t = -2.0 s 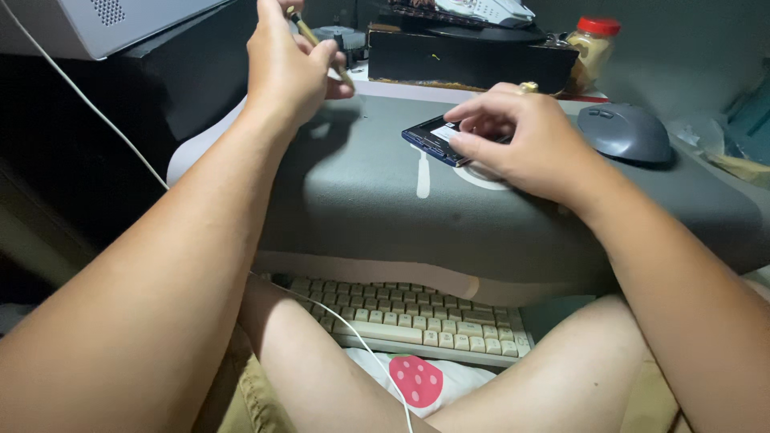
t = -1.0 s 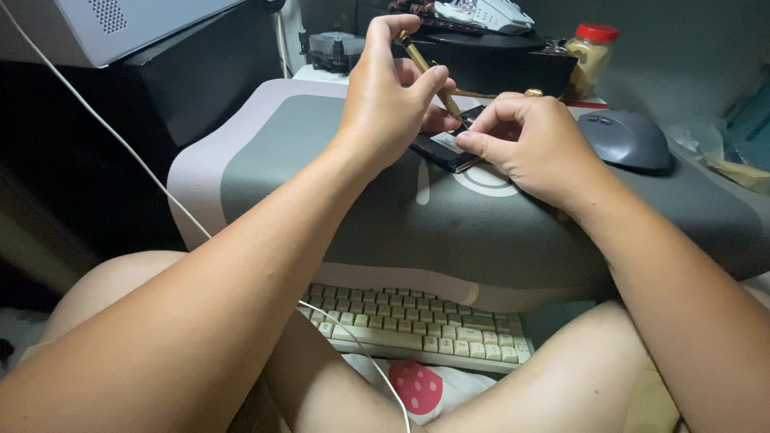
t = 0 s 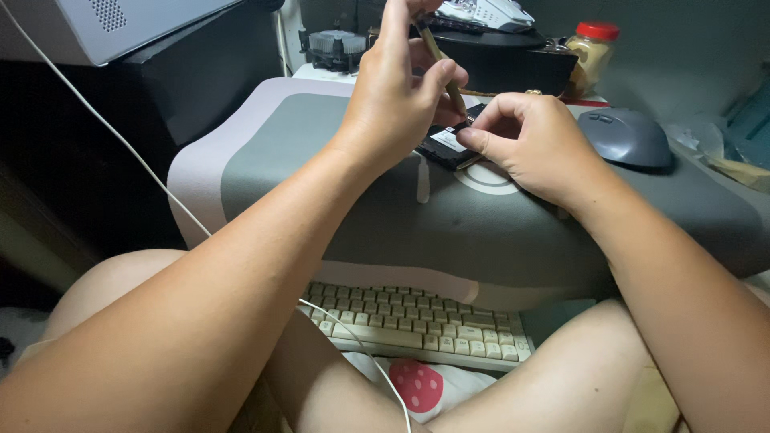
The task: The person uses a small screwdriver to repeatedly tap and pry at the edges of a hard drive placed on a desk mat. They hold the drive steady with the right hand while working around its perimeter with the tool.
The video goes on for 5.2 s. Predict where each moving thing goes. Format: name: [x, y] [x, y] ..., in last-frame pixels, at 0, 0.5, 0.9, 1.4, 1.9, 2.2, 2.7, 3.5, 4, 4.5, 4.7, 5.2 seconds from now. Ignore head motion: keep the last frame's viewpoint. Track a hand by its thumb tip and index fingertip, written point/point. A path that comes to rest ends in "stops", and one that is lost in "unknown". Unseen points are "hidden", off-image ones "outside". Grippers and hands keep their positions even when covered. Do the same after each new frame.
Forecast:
small brass screwdriver: [442, 66] [454, 62] [442, 57] [424, 73] [429, 75] [444, 83] stops
left hand: [446, 64]/[440, 11] [458, 67]/[459, 16] [450, 57]/[439, 27] [434, 61]/[418, 34] [438, 70]/[438, 22] [452, 72]/[467, 16] [444, 45]/[463, 11] [457, 43]/[459, 13] [450, 38]/[463, 14] [459, 42]/[464, 13] stops
right hand: [460, 137]/[473, 144] [458, 135]/[477, 145] [451, 152]/[456, 131] [457, 170]/[448, 152] stops

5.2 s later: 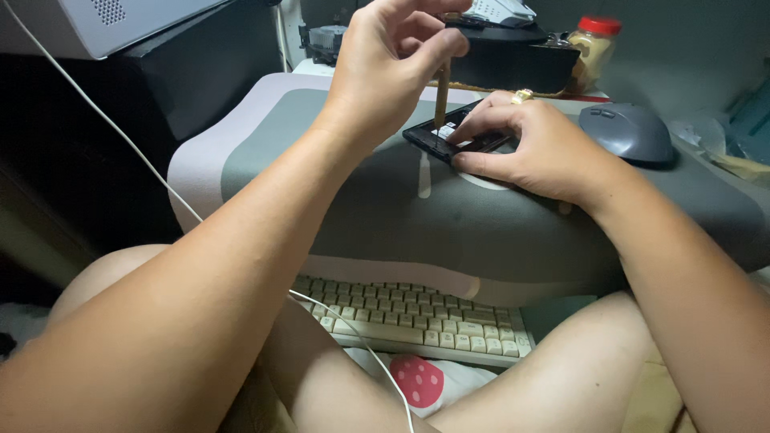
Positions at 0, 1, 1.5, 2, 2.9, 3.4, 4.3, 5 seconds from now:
small brass screwdriver: [444, 79] [384, 34] [324, 61] [353, 56] [431, 70] [435, 71] [408, 59] [419, 59]
left hand: [461, 38]/[468, 9] [396, 27]/[367, 20] [325, 53]/[304, 14] [357, 45]/[333, 4] [430, 66]/[429, 9] [441, 65]/[432, 13] [414, 39]/[397, 27] [424, 44]/[421, 7]
right hand: [458, 163]/[448, 147] [456, 164]/[447, 146] [447, 158]/[440, 137] [447, 149]/[450, 132] [457, 134]/[467, 142] [456, 135]/[470, 141] [456, 150]/[449, 143] [456, 151]/[441, 133]

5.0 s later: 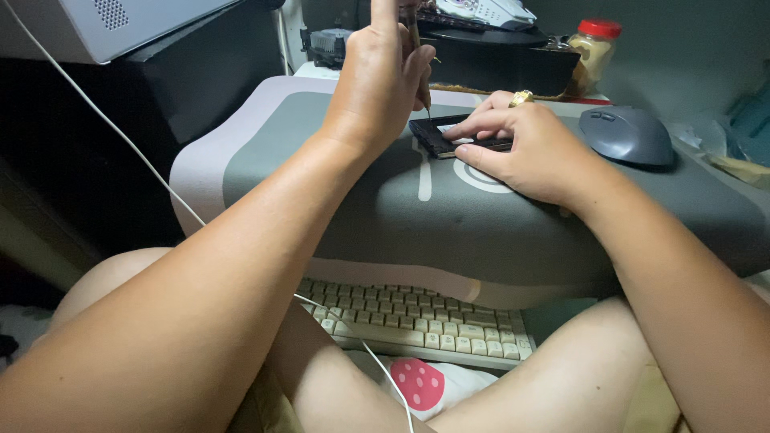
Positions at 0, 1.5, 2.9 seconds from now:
small brass screwdriver: [420, 63] [440, 63] [438, 63]
left hand: [425, 47]/[422, 11] [428, 77]/[461, 5] [451, 77]/[453, 4]

